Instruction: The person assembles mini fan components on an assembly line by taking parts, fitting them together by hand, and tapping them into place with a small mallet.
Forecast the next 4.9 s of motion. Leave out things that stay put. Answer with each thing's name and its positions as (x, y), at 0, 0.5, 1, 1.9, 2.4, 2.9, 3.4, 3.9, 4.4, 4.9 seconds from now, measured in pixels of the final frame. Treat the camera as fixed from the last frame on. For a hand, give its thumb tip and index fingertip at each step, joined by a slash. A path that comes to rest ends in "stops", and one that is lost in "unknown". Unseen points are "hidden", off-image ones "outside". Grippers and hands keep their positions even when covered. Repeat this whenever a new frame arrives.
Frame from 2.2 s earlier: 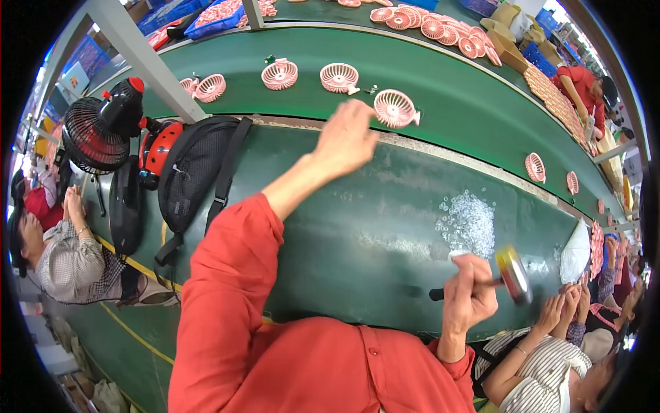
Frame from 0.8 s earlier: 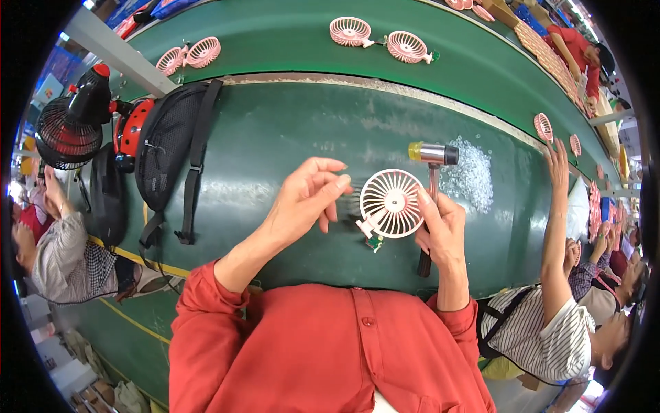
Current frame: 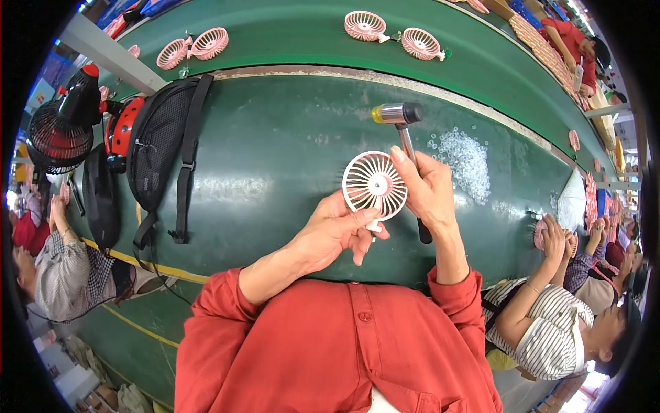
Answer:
small mallet with yellow and black head: (408, 153) (395, 204) (388, 206) (371, 230) (442, 167) (408, 163) (397, 169) (413, 199) (435, 166) (441, 177)
pink fan housing with wired circuit board: (374, 186) (370, 164) (367, 168) (382, 177) (378, 184) (362, 195) (356, 192) (358, 194) (356, 197) (355, 198)
pink fan housing with wired circuit board: (172, 54) (172, 54) (172, 54) (172, 54) (172, 54) (217, 54) (260, 187) stops
left hand: (374, 206)/(381, 204) (368, 189)/(378, 190) (367, 192)/(367, 179) (371, 187)/(375, 201) (290, 101)/(289, 97) (235, 59)/(238, 49) (339, 222)/(352, 199) (350, 228)/(370, 211) (348, 225)/(360, 206) (369, 222)/(358, 173)
right hand: (395, 153)/(395, 176) (375, 220)/(375, 206) (383, 231)/(388, 204) (384, 230)/(380, 208) (407, 176)/(405, 176) (388, 173)/(392, 183) (390, 180)/(401, 182) (420, 211)/(419, 205) (431, 173)/(436, 175) (429, 182)/(432, 187)

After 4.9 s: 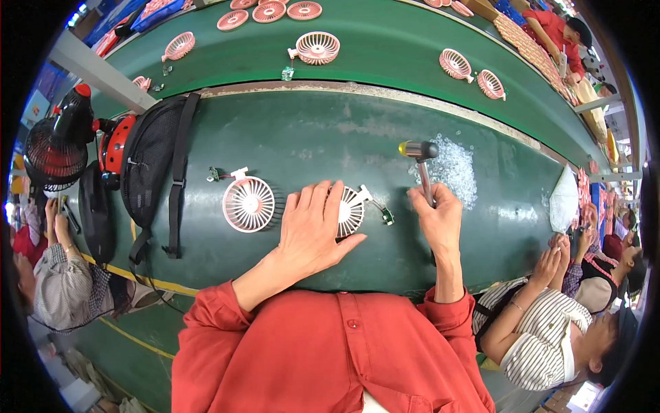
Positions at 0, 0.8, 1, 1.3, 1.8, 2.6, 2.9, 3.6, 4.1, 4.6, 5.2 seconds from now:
small mallet with yellow and black head: (426, 186) (406, 199) (407, 199) (409, 200) (405, 199) (420, 195) (444, 195) (417, 200) (393, 176) (403, 167) (366, 196)
pink fan housing with wired circuit board: (339, 211) (353, 226) (356, 226) (357, 225) (354, 228) (351, 213) (328, 127) (306, 50) stops
pink fan housing with wired circuit board: (140, 85) (140, 85) (140, 85) (140, 85) (140, 85) (140, 85) (140, 85) (202, 61) (304, 181) (330, 181) (305, 153)
left hand: (355, 234)/(341, 187) (355, 250)/(361, 198) (357, 250)/(362, 198) (359, 250)/(363, 197) (358, 250)/(359, 198) (357, 240)/(340, 175) (332, 139)/(319, 115) (212, 88)/(212, 74) (304, 215)/(322, 189) (332, 221)/(343, 210) (321, 187)/(318, 185)
right hand: (414, 191)/(418, 196) (393, 199)/(381, 207) (393, 199)/(381, 208) (394, 201)/(384, 206) (391, 202)/(379, 209) (389, 206)/(386, 197) (417, 194)/(416, 187) (392, 200)/(383, 194) (376, 177)/(364, 177) (386, 165)/(375, 169) (341, 205)/(340, 207)

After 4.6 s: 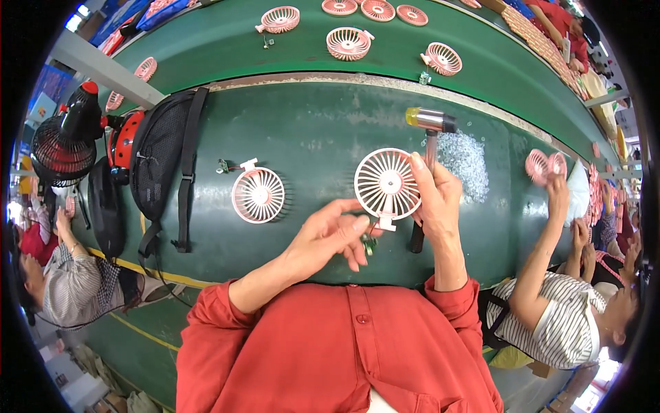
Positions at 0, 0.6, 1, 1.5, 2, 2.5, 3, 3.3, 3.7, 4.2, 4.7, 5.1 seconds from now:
small mallet with yellow and black head: (430, 163) (392, 191) (390, 192) (382, 213) (373, 237) (360, 251) (411, 210) (379, 212) (395, 205) (362, 224) (412, 179) (431, 194)
pink fan housing with wired circuit board: (389, 184) (347, 149) (349, 153) (362, 155) (366, 160) (385, 176) (365, 164) (368, 160) (372, 168) (373, 180) (363, 208) (362, 200)
left hand: (361, 216)/(369, 205) (350, 182)/(345, 179) (349, 182)/(339, 181) (352, 196)/(349, 175) (363, 208)/(332, 164) (366, 237)/(329, 169) (349, 201)/(330, 165) (346, 196)/(329, 162) (348, 198)/(330, 162) (357, 203)/(347, 181) (368, 239)/(377, 215) (362, 230)/(371, 210)
right hand: (414, 160)/(402, 163) (368, 200)/(366, 201) (368, 206)/(368, 206) (372, 226)/(370, 212) (379, 226)/(380, 199) (373, 233)/(371, 206) (389, 216)/(390, 210) (367, 224)/(380, 195) (383, 223)/(386, 212) (374, 230)/(368, 208) (391, 186)/(396, 194) (436, 204)/(432, 187)

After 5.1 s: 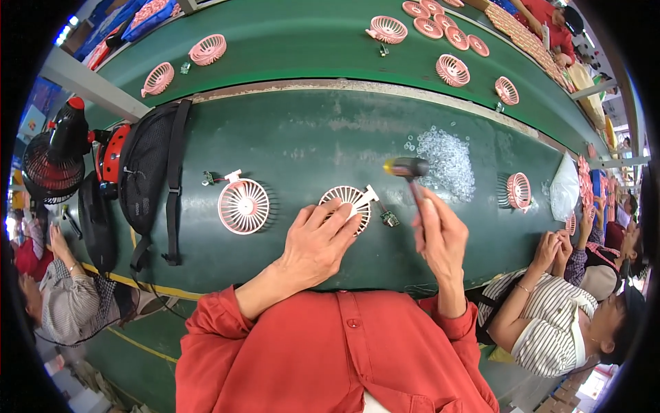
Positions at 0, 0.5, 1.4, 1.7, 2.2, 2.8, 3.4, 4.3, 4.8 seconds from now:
small mallet with yellow and black head: (418, 198) (437, 180) (423, 170) (415, 174) (423, 182) (402, 192) (402, 203) (438, 196) (408, 193)
pink fan housing with wired circuit board: (344, 211) (339, 216) (339, 215) (341, 216) (341, 217) (361, 224) (355, 225) (365, 68) (365, 68)
pink fan housing with wired circuit board: (158, 78) (158, 78) (158, 78) (158, 78) (158, 78) (158, 78) (158, 78) (158, 78) (262, 60)
left hand: (349, 238)/(358, 217) (341, 242)/(348, 225) (345, 231)/(351, 215) (345, 229)/(352, 213) (351, 236)/(342, 189) (366, 247)/(362, 190) (362, 244)/(354, 188) (303, 82)/(294, 57) (284, 101)/(275, 79)
right hand: (423, 208)/(419, 191) (423, 184)/(430, 193) (409, 177)/(412, 180) (402, 185)/(406, 186) (410, 185)/(407, 192) (394, 195)/(383, 201) (382, 214)/(380, 202) (406, 199)/(406, 190) (385, 197)/(379, 190)

